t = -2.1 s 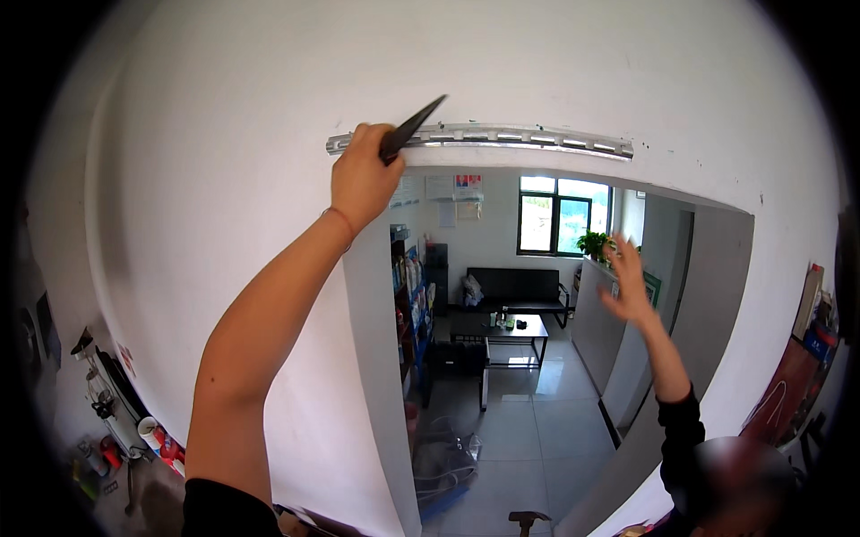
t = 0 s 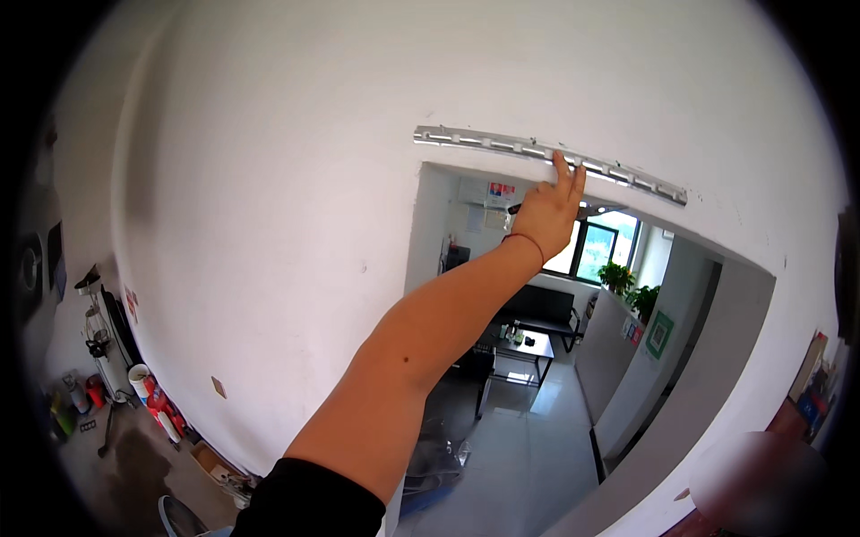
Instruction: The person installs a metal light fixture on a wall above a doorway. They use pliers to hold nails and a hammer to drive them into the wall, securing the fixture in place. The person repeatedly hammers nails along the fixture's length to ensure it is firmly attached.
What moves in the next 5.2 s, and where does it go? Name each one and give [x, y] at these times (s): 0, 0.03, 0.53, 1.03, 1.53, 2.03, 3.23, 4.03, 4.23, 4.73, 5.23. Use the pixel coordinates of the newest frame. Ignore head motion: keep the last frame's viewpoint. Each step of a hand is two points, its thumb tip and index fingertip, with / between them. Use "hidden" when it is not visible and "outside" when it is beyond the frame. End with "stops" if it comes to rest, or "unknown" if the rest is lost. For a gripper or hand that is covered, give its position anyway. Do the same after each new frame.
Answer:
needle-nose pliers: [586, 212] [587, 213] [586, 207] [584, 210] [582, 213] [518, 105] outside outside outside hidden hidden
claw hammer with wooden handle: hidden hidden [539, 182] [495, 144] [630, 413] outside outside hidden hidden hidden outside
left hand: [556, 209]/[574, 168] [557, 210]/[574, 169] [562, 215]/[562, 173] [579, 215]/[584, 185] [556, 214]/[571, 170] [511, 127]/[504, 114] outside outside outside outside outside
right hand: outside outside [541, 224]/[554, 230] [493, 153]/[521, 165] [615, 422]/[606, 428] outside outside outside outside outside outside

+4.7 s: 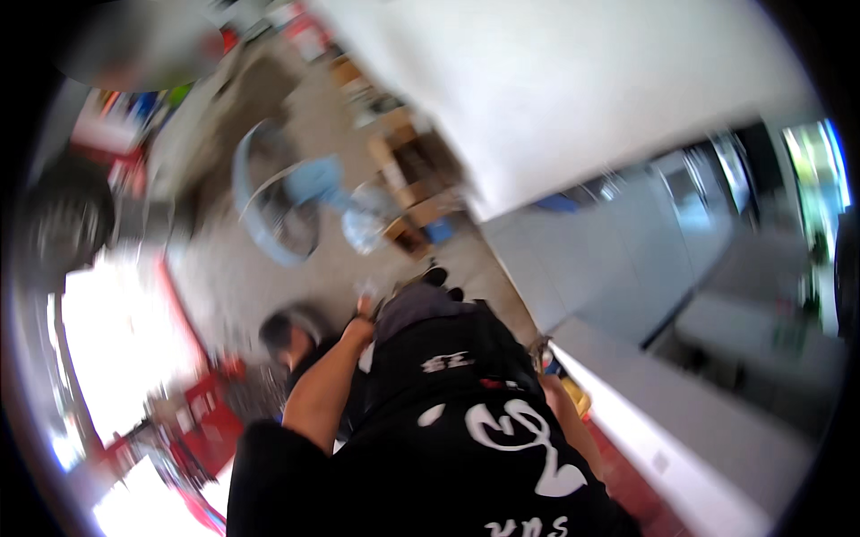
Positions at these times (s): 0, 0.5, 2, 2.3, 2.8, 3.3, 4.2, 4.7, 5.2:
needle-nose pliers: hidden hidden hidden [539, 296] [536, 380] [536, 399] [402, 369] [352, 354] hidden
claw hammer with wooden handle: hidden [447, 381] hidden [442, 393] [517, 410] [513, 416] [368, 386] [337, 350] [351, 357]
left hand: [376, 326]/[370, 329] [353, 237]/[345, 236] [498, 270]/[497, 251] [525, 301]/[519, 292] [525, 385]/[513, 378] [530, 400]/[517, 402] [506, 355]/[514, 347] [516, 269]/[511, 260] [514, 328]/[508, 318]
right hand: [532, 373]/[535, 382] [437, 381]/[427, 385] [438, 366]/[426, 366] [437, 385]/[429, 389] [518, 402]/[501, 405] [517, 406]/[507, 408] [383, 375]/[361, 376] [354, 343]/[338, 339] [358, 349]/[352, 344]

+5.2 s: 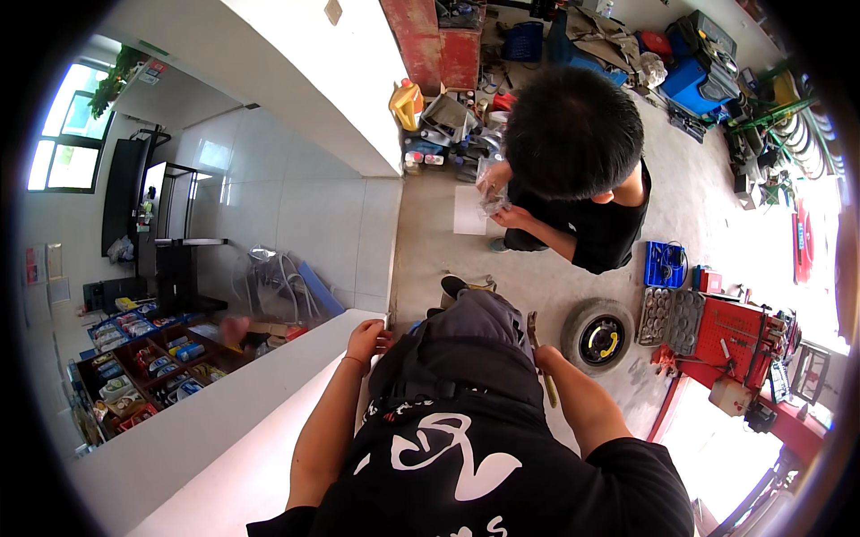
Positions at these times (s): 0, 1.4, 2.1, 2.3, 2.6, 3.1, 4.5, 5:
left hand: [381, 322]/[383, 322] [406, 298]/[407, 297] [442, 230]/[442, 229] [447, 227]/[445, 223] [454, 223]/[451, 218] [463, 233]/[457, 231] [457, 207]/[450, 198] [454, 187]/[452, 183]
right hand: [528, 360]/[531, 363] [524, 360]/[529, 364] [528, 361]/[533, 366] [526, 363]/[531, 369] [523, 365]/[529, 370] [521, 363]/[527, 369] [530, 395]/[534, 402] [523, 377]/[529, 387]

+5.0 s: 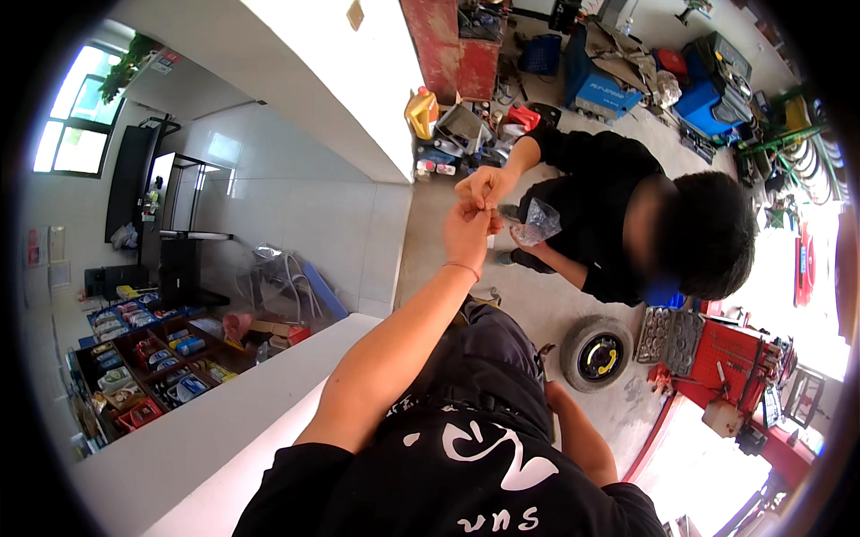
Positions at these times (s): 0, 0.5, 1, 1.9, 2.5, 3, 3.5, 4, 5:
needle-nose pliers: hidden [488, 305] [320, 355] [328, 363] [336, 355] [328, 352] [271, 372] [207, 370] hidden
claw hammer with wooden handle: [543, 362] [526, 321] [362, 340] [359, 345] [367, 340] [365, 338] [301, 349] [252, 339] [97, 243]
small metal nail: hidden hidden hidden [249, 379] [259, 372] [262, 342] [201, 350] [148, 353] hidden
left hand: [488, 208]/[486, 205] [329, 269]/[343, 265] [216, 361]/[230, 349] [220, 392]/[244, 383] [234, 381]/[256, 376] [222, 362]/[255, 345] [304, 392]/[302, 349] [225, 370]/[231, 354] unknown
right hand: [532, 388]/[537, 397] [506, 344]/[517, 334] [386, 389]/[355, 365] [395, 388]/[347, 362] [397, 378]/[356, 354] [387, 379]/[358, 360] [323, 396]/[295, 366] [256, 380]/[252, 367] [103, 289]/[112, 283]

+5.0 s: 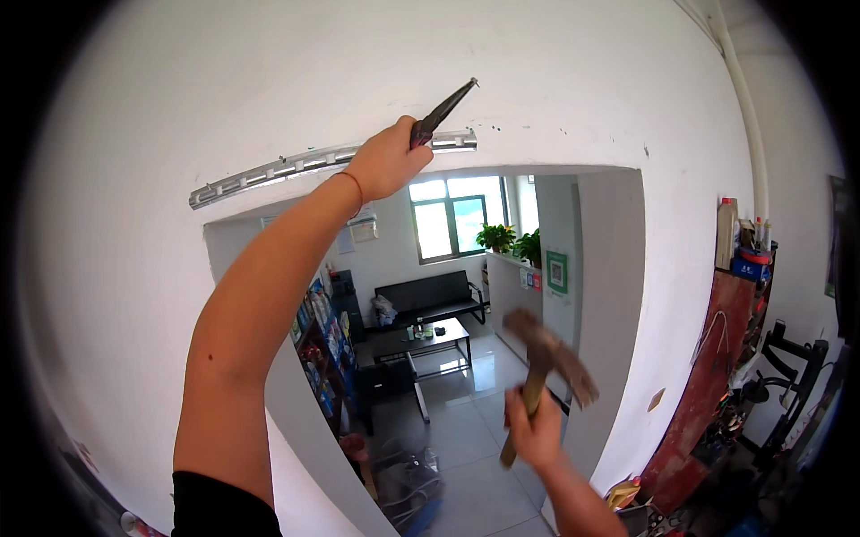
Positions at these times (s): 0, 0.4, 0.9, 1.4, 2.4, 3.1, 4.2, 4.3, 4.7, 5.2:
needle-nose pliers: [430, 124] [426, 121] [423, 122] [426, 123] [428, 134] [179, 199] [174, 217] [176, 217] [176, 216] [360, 143]
claw hammer with wooden handle: [532, 389] [503, 167] [494, 152] [492, 158] [491, 157] [491, 159] [482, 158] [485, 154] [483, 153] [491, 151]
small metal nail: [476, 82] [469, 77] [468, 78] [474, 82] [476, 88] [162, 143] [159, 159] [161, 158] [165, 157] [414, 104]
left hand: [422, 149]/[410, 141] [421, 150]/[410, 141] [416, 151]/[411, 140] [419, 151]/[411, 139] [417, 169]/[406, 155] [192, 212]/[195, 211] [189, 228]/[194, 215] [189, 229]/[195, 217] [189, 229]/[195, 220] [346, 172]/[332, 159]
right hand: [506, 401]/[508, 406] [479, 148]/[488, 148] [472, 141]/[472, 147] [471, 139]/[473, 146] [471, 131]/[475, 145] [476, 129]/[480, 142] [466, 137]/[469, 143] [466, 136]/[471, 142] stops

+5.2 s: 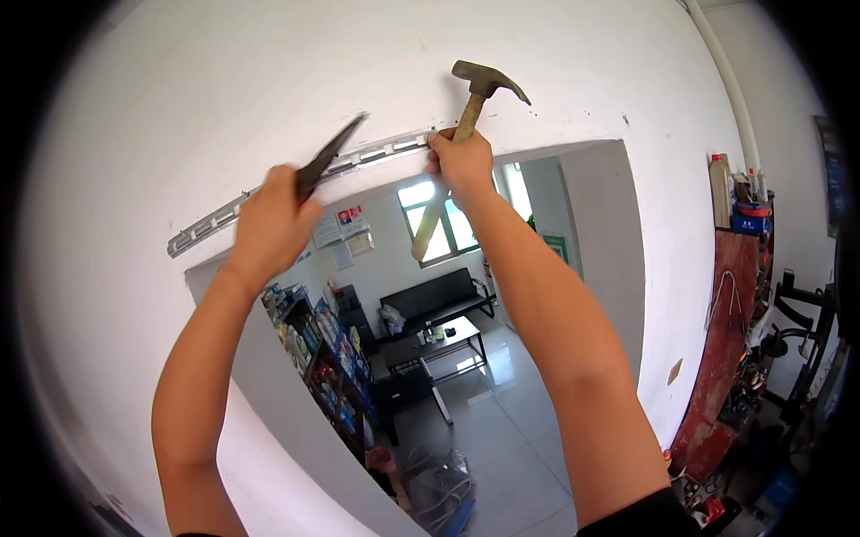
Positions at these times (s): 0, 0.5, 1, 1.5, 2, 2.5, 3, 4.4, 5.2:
needle-nose pliers: [317, 165] [386, 141] [381, 145] [377, 144] [377, 142] [380, 142] stops
claw hammer with wooden handle: [457, 148] [452, 145] [453, 147] [483, 171] [496, 198] [453, 159] stops
small metal nail: [365, 114] [434, 116] [430, 125] [426, 119] [426, 116] [428, 115] [433, 123] stops
left hand: [308, 197]/[293, 186] [369, 164]/[352, 157] stops
right hand: [433, 139]/[440, 141] [431, 140]/[432, 139] [429, 140]/[432, 140] [467, 139]/[470, 158] [473, 179]/[484, 199] [431, 135]/[441, 149] stops

